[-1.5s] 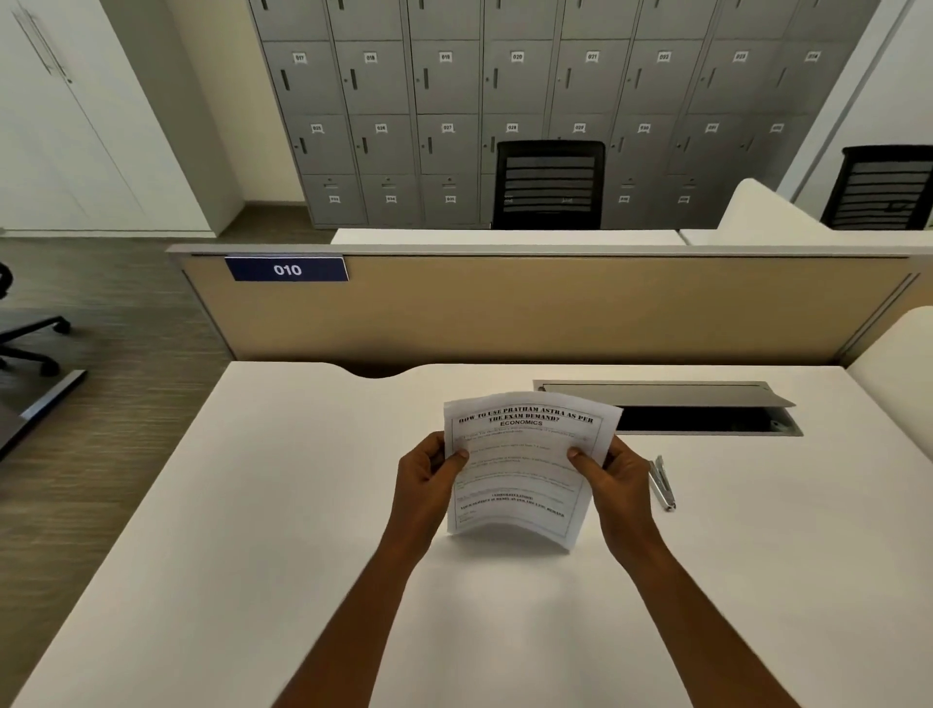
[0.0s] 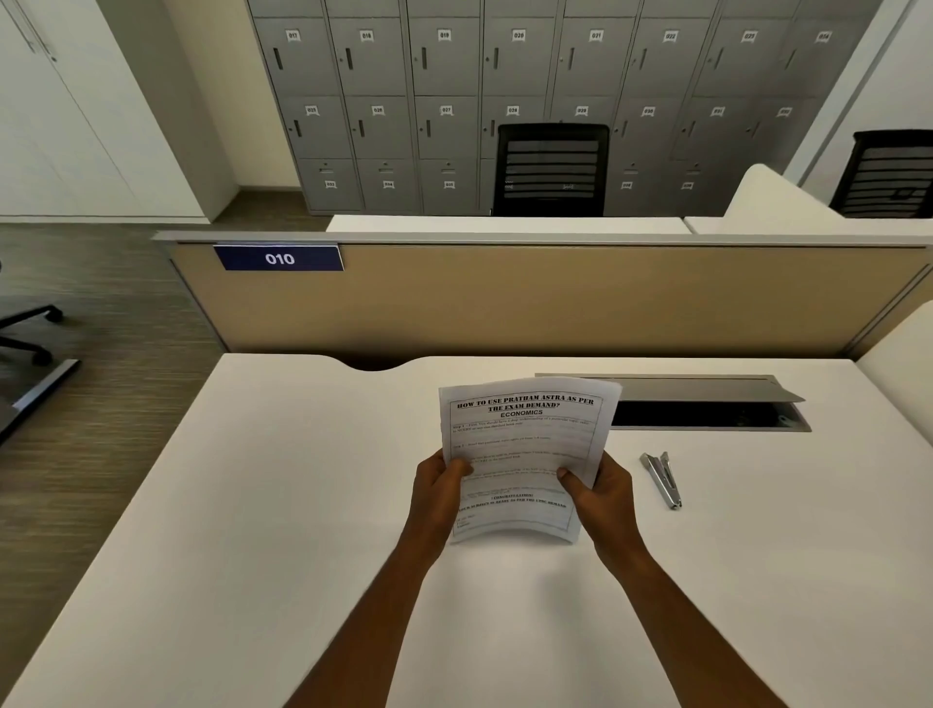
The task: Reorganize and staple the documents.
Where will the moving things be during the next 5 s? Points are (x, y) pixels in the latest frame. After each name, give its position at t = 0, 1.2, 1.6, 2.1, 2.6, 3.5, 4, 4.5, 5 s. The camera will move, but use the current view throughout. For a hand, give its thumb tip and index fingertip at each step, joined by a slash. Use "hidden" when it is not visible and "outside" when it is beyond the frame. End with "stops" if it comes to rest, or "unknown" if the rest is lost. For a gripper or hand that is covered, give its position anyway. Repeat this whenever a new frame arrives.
stack of printed papers: (520, 461) (528, 465) (531, 474) (530, 478) (532, 468) (542, 430) (543, 428) (529, 414) (513, 434)
left hand: (463, 474)/(484, 457) (456, 449)/(470, 438) (445, 461)/(449, 449) (447, 491)/(446, 476) (447, 488)/(443, 475) (432, 450)/(423, 428) (460, 435)/(457, 416) (462, 396)/(469, 385) (468, 393)/(478, 378)
right hand: (559, 470)/(562, 443) (596, 436)/(594, 419) (627, 462)/(627, 434) (603, 485)/(605, 460) (603, 482)/(605, 461) (627, 459)/(627, 445) (604, 495)/(603, 472) (586, 511)/(605, 488) (585, 402)/(607, 356)

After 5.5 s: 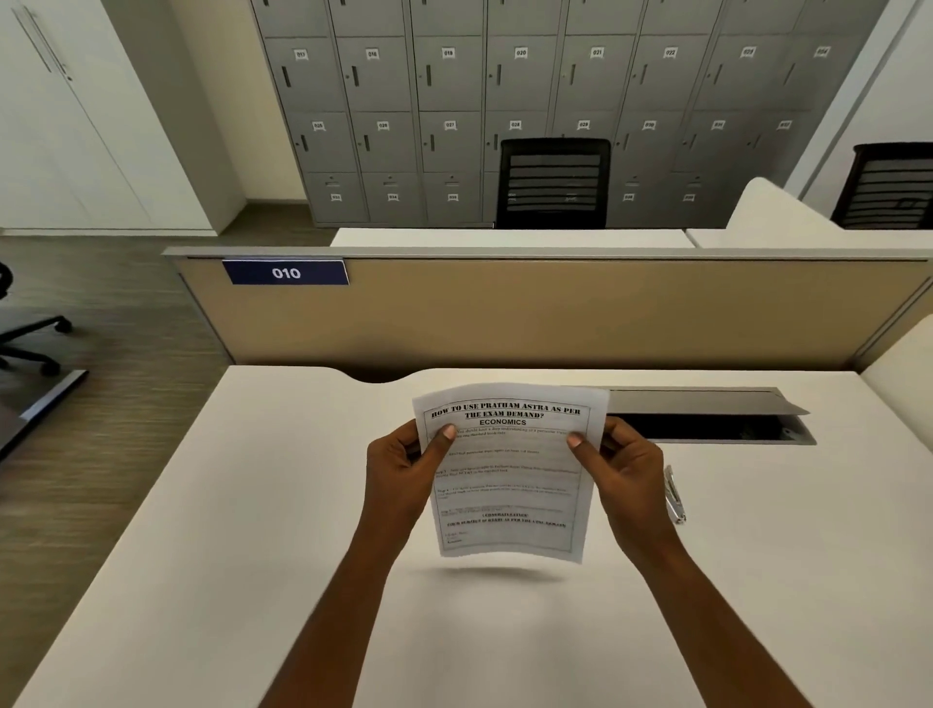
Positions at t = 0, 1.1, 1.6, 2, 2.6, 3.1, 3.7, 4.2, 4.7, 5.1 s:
stack of printed papers: (510, 474) (508, 464) (497, 464) (505, 450) (504, 450) (493, 443) (474, 480) (467, 536) (466, 543) (464, 558)
small silver stapler: (674, 495) (674, 495) (674, 495) (674, 495) (659, 467) (649, 402) (687, 383) hidden hidden hidden
left hand: (450, 423)/(458, 412) (460, 419)/(469, 409) (460, 405)/(470, 394) (467, 406)/(476, 396) (467, 407)/(475, 398) (463, 398)/(473, 390) (454, 407)/(467, 399) (483, 455)/(485, 458) (485, 464)/(483, 470) (488, 477)/(487, 481)
right hand: (570, 437)/(569, 426) (581, 440)/(582, 424) (656, 401)/(646, 403) (641, 466)/(672, 462) (654, 489)/(665, 499) (644, 406)/(643, 393) (632, 361)/(614, 324) (550, 417)/(527, 402) (533, 448)/(523, 428) (503, 485)/(522, 475)

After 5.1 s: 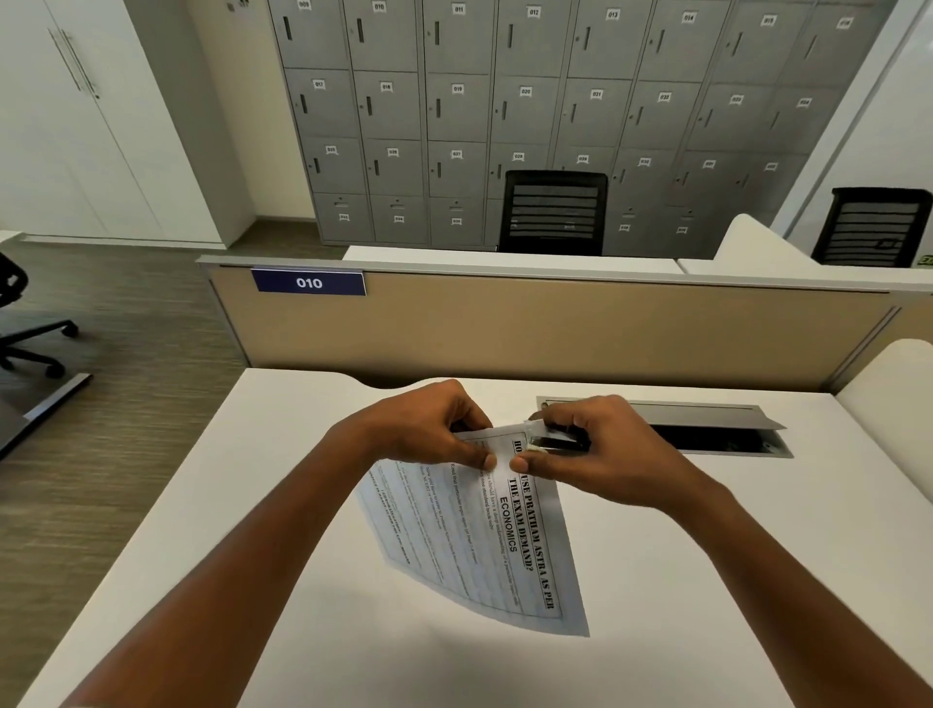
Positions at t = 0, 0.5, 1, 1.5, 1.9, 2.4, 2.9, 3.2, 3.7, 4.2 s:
stack of printed papers: (475, 526) (463, 541) (458, 541) (464, 534) (502, 512) (535, 458) (545, 451) (544, 452) (545, 448) (534, 447)
small silver stapler: (557, 436) (543, 448) (543, 449) (550, 434) (603, 456) (636, 474) (639, 499) (637, 503) hidden hidden
left hand: (497, 457)/(496, 461) (500, 470)/(496, 471) (496, 475)/(495, 476) (494, 470)/(493, 473) (496, 449)/(500, 452) (487, 411)/(495, 405) (496, 408)/(504, 403) (496, 410)/(504, 404) (493, 408)/(502, 399) (478, 391)/(484, 382)
right hand: (513, 456)/(528, 451) (516, 482)/(521, 458) (519, 485)/(522, 466) (525, 466)/(524, 447) (594, 427)/(577, 442) (624, 460)/(620, 450) (625, 500)/(641, 516) (627, 508)/(641, 523) (609, 453)/(608, 450) (593, 463)/(582, 447)

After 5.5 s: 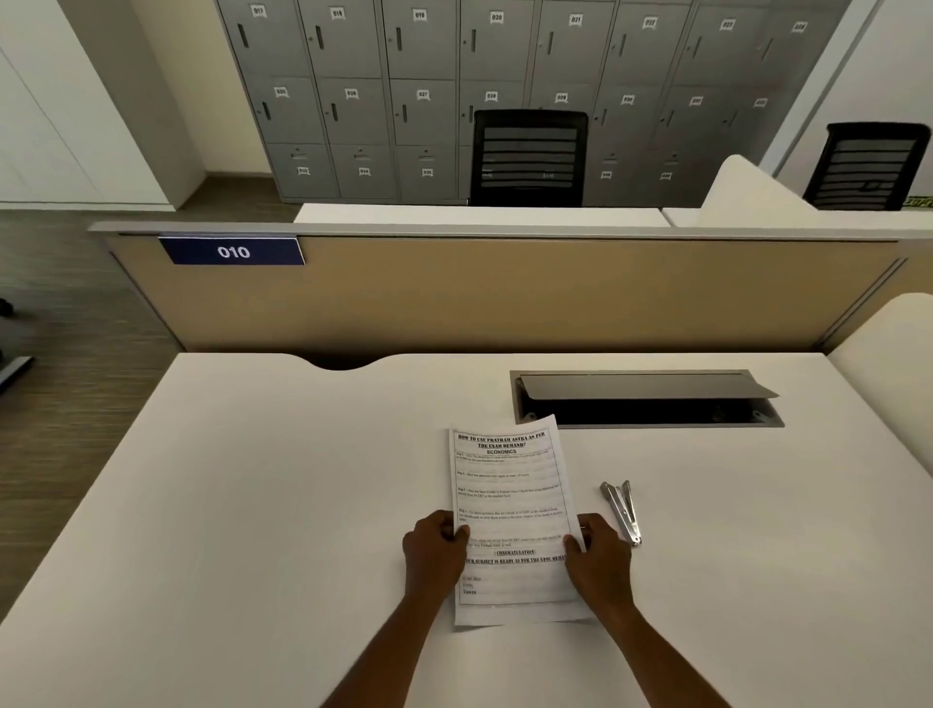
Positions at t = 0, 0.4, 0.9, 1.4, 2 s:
small silver stapler: (622, 512) (622, 512) (622, 512) (620, 503) (615, 486)
left hand: (465, 525)/(464, 526) (473, 538)/(458, 516) (483, 544)/(461, 511) (492, 557)/(454, 497) (492, 553)/(449, 495)
right hand: (569, 541)/(569, 525) (569, 548)/(592, 510) (572, 530)/(586, 514) (602, 522)/(621, 506) (613, 500)/(624, 503)

